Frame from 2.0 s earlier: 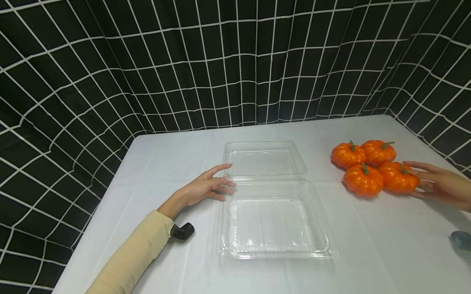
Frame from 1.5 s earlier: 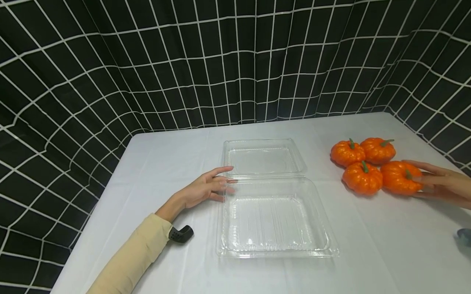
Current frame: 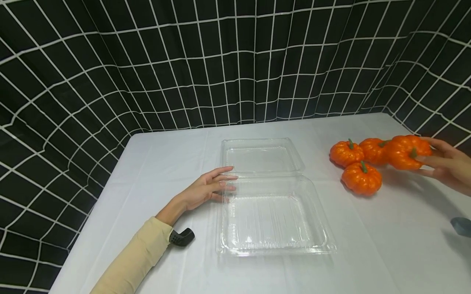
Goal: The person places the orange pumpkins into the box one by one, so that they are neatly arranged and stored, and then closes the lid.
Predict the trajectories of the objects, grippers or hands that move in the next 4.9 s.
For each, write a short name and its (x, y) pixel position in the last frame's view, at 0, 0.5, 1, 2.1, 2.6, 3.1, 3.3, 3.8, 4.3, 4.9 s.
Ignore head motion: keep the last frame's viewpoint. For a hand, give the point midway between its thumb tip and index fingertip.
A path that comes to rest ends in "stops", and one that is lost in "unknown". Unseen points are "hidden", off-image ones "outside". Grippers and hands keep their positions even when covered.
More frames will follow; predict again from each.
small orange pumpkin: (407, 153) (390, 146) (368, 141) (321, 140) (302, 146) (284, 159) (275, 165) (255, 180) (250, 190) (249, 200)
right hand: (421, 146) (406, 140) (384, 135) (331, 135) (312, 142) (292, 156) (283, 161) (262, 178) (257, 189) (255, 197)

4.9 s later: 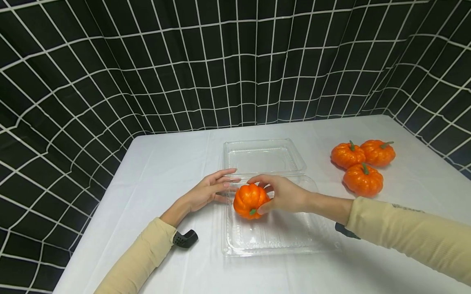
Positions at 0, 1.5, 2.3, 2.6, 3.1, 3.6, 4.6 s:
right hand: (257, 198) (257, 195) (260, 184) (269, 167) (295, 146) (337, 128) (404, 146)

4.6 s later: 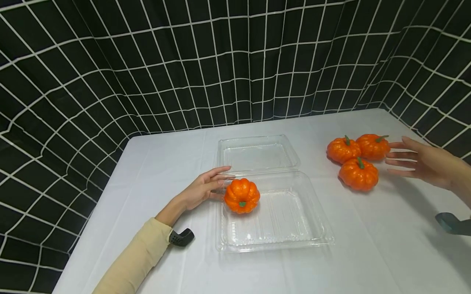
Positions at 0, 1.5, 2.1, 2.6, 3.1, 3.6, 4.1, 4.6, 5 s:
small orange pumpkin: (359, 175) (361, 176) (362, 178) (363, 171) (353, 161) (331, 161) (309, 166) (288, 180) (274, 191)
right hand: (398, 140) (373, 168) (371, 168) (374, 164) (366, 155) (344, 156) (321, 160) (300, 174) (286, 185)

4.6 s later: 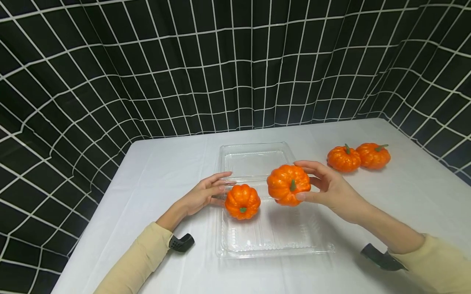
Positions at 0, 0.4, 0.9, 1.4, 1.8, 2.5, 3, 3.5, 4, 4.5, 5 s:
small orange pumpkin: (288, 185) (275, 195) (266, 205) (251, 221) (247, 227) stops
right hand: (300, 180) (286, 191) (274, 202) (259, 219) (254, 226) (252, 226) (252, 227) (258, 213) (279, 182) (319, 153) (346, 143)

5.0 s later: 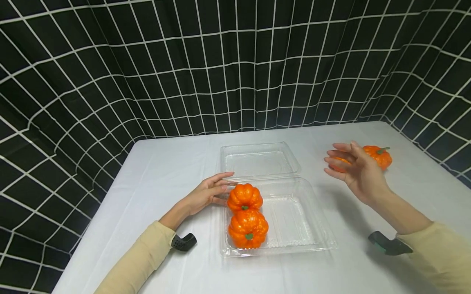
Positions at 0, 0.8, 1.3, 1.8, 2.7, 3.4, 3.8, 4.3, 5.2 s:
small orange pumpkin: (378, 157) (378, 157) (378, 157) (378, 157) (378, 157) (375, 156) (374, 156) (377, 155) (379, 138)
right hand: (348, 145) (382, 146) unknown

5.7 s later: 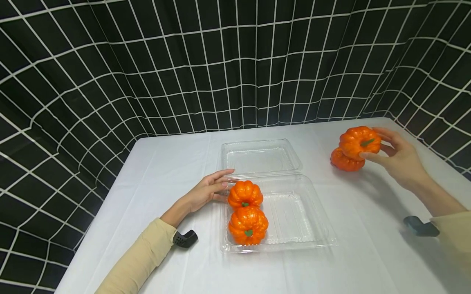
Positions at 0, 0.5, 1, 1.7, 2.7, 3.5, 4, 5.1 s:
small orange pumpkin: (360, 143) (322, 156) (296, 173) (283, 186) (279, 193) stops
right hand: (372, 139) (335, 157) (307, 173) (290, 187) (287, 191) (290, 191) stops

